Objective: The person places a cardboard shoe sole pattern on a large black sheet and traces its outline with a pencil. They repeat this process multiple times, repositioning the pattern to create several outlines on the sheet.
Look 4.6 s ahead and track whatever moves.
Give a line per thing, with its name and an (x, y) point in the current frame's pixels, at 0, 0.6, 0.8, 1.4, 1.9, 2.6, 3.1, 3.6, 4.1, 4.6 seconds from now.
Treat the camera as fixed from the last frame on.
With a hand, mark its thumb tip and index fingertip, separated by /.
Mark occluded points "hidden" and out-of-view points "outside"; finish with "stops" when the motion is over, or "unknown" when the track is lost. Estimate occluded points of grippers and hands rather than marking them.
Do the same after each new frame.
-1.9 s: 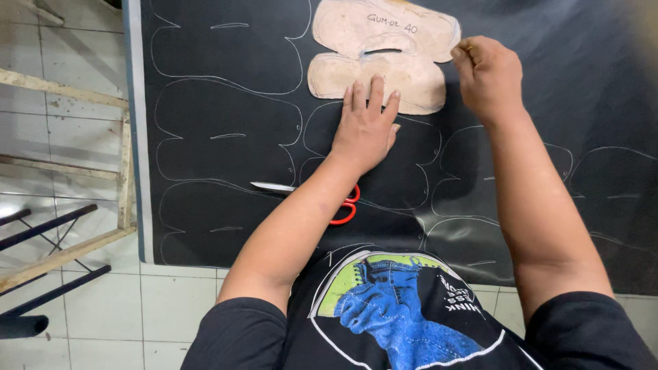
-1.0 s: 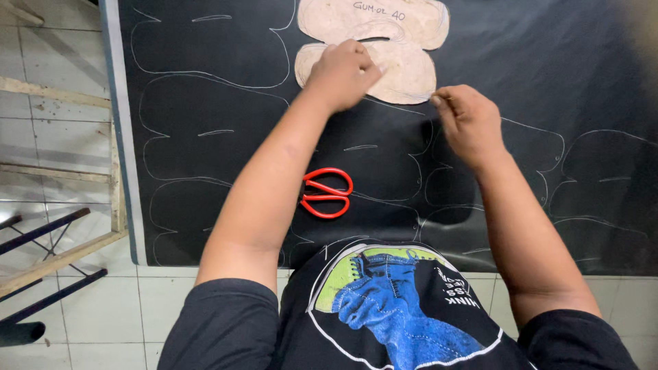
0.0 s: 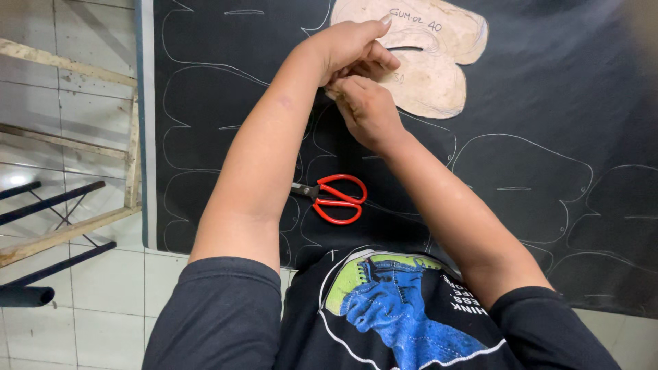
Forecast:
cardboard shoe sole pattern: (405, 54) (404, 51) (404, 51) (404, 50) (404, 55) (516, 99) (515, 102) (552, 82) (547, 88) (546, 88)
thin yellow pencil: (331, 90) (409, 45) (403, 45) (402, 46) (462, 105) (565, 159) (565, 163) (627, 138) (612, 142) (616, 144)
left hand: (384, 24)/(394, 64) (385, 100)/(391, 94) (384, 101)/(390, 95) (385, 101)/(389, 94) (386, 107)/(391, 80) (386, 98)/(383, 62) (391, 90)/(376, 56) (464, 123)/(465, 90) (464, 122)/(466, 102) (462, 122)/(466, 102)
right hand: (335, 97)/(333, 90) (416, 38)/(412, 41) (412, 38)/(408, 41) (415, 42)/(411, 44) (448, 103)/(454, 104) (548, 152)/(556, 151) (539, 161)/(547, 154) (602, 131)/(614, 125) (588, 137)/(597, 130) (586, 138)/(596, 128)

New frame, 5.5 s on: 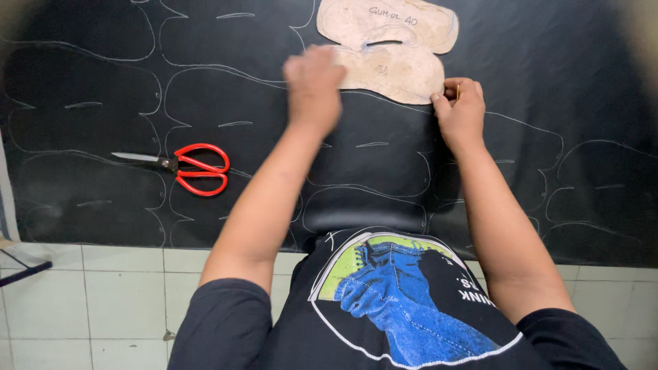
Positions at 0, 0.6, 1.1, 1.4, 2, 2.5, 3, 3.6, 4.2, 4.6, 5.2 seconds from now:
thin yellow pencil: (455, 97) (370, 76) (342, 75) (315, 62) (331, 19) outside (466, 38) (457, 94) (374, 84) (394, 42) (409, 32)
left hand: (338, 84)/(342, 72) (409, 121)/(408, 92) (411, 121)/(413, 93) (410, 121)/(413, 89) (404, 117)/(403, 93) (402, 112)/(400, 90) (399, 115)/(400, 90) (401, 101)/(395, 95) (391, 47)/(393, 74) (389, 92)/(394, 84) (390, 92)/(395, 87)
right hand: (435, 94)/(447, 84) (369, 71)/(372, 71) (338, 81)/(342, 75) (312, 62)/(317, 61) (327, 23)/(333, 20) outside (466, 35)/(468, 36) (452, 92)/(453, 92) (380, 85)/(379, 82) (406, 38)/(403, 40) (406, 28)/(409, 29)

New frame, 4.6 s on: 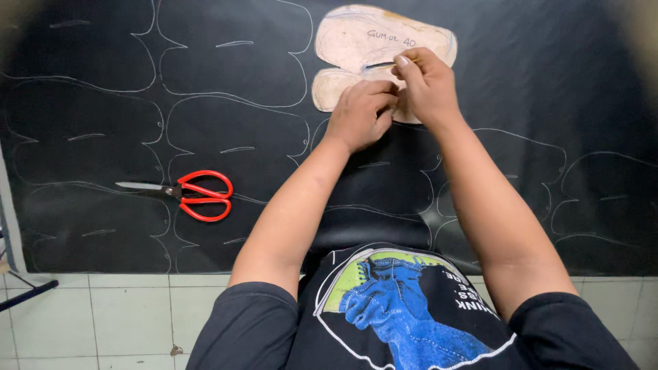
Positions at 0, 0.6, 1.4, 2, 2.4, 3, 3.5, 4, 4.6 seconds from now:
cardboard shoe sole pattern: (383, 66) (383, 67) (401, 72) (527, 118) (531, 118) (514, 79) (514, 82) stops
thin yellow pencil: (392, 64) (406, 54) (449, 120) (560, 175) (565, 170) (568, 117) (574, 123) (577, 125) (580, 127)
left hand: (389, 113)/(394, 105) (390, 113)/(394, 107) (392, 116)/(390, 86) (386, 105)/(383, 82) (424, 121)/(409, 89) (450, 121)/(444, 96) (446, 122)/(441, 101) (447, 123)/(443, 103) (449, 123)/(443, 108)
right hand: (404, 60)/(400, 61) (403, 51)/(406, 51) (436, 120)/(443, 125) (542, 171)/(550, 180) (546, 171)/(555, 174) (549, 122)/(562, 104) (551, 128)/(563, 112) (553, 129)/(564, 112) (555, 131)/(567, 114)

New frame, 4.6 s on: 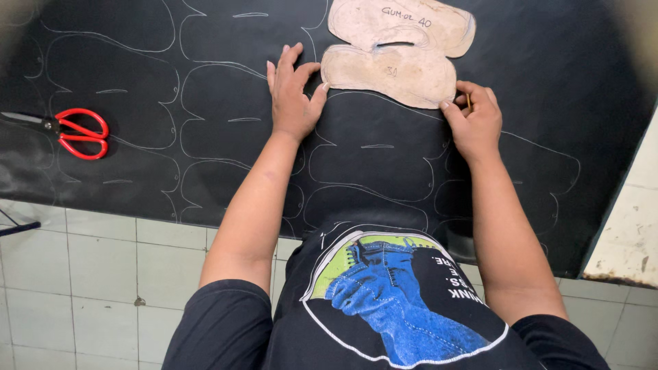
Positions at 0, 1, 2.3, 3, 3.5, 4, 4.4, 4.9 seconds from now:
thin yellow pencil: (469, 102) (463, 100) (365, 81) (358, 36) outside outside (465, 45) (455, 100)
left hand: (326, 87)/(319, 70) (337, 93)/(344, 84) (419, 126)/(424, 105) (415, 131)/(421, 104) (416, 134)/(422, 100) (412, 132)/(420, 97) (413, 134)/(418, 98) (418, 91)/(409, 96)
right hand: (444, 104)/(457, 86) (442, 104)/(456, 86) (360, 87)/(364, 82) (351, 36)/(356, 36) outside outside (463, 45)/(465, 45) (452, 99)/(453, 97)

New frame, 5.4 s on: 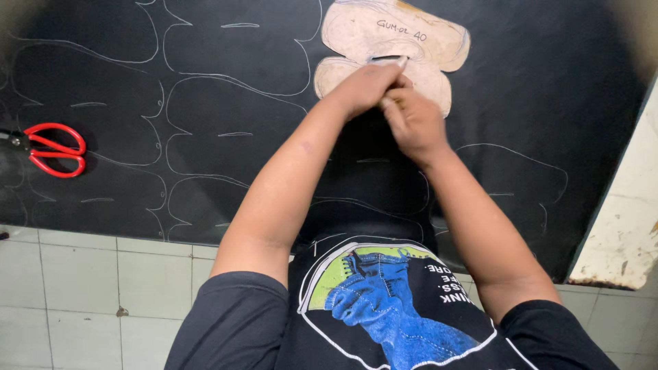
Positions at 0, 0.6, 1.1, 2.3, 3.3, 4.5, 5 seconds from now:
cardboard shoe sole pattern: (391, 60) (391, 59) (390, 59) (391, 59) (514, 94) stops
thin yellow pencil: (387, 100) (389, 56) (393, 54) (449, 95) (578, 146) (573, 141) (573, 143)
left hand: (403, 71)/(404, 93) (398, 118)/(405, 106) (394, 119)/(409, 103) (392, 121)/(401, 99) (402, 118)/(405, 87) (439, 127)/(440, 106) (443, 128)/(442, 107)
right hand: (393, 99)/(393, 96) (393, 53)/(391, 50) (397, 50)/(396, 48) (427, 103)/(441, 99) (550, 144)/(571, 138) (545, 145)/(561, 132) (545, 145)/(562, 134)

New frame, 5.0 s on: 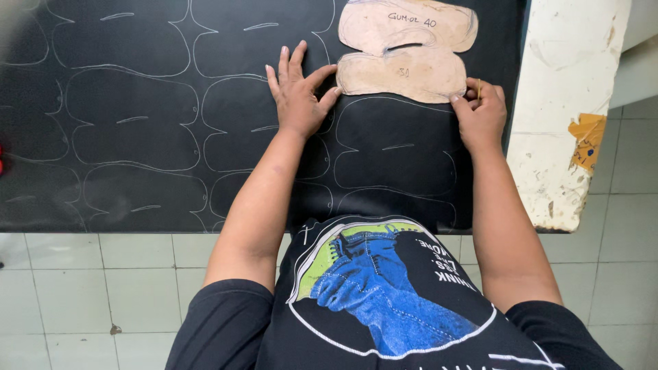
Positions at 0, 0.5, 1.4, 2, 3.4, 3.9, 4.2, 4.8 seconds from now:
thin yellow pencil: (479, 90) (472, 90) (344, 82) (357, 29) (479, 69) (438, 100) (362, 95) (422, 51)
left hand: (341, 91)/(335, 71) (382, 88)/(389, 76) (417, 121)/(417, 105) (412, 134)/(415, 86) (405, 129)/(414, 90) (412, 64)/(403, 82) (404, 44)/(405, 75) (388, 92)/(400, 82)
right hand: (454, 98)/(468, 83) (454, 98)/(467, 86) (338, 73)/(340, 72) (355, 29)/(357, 28) (482, 66)/(479, 67) (436, 100)/(437, 98) (369, 101)/(367, 97) (431, 45)/(428, 49)

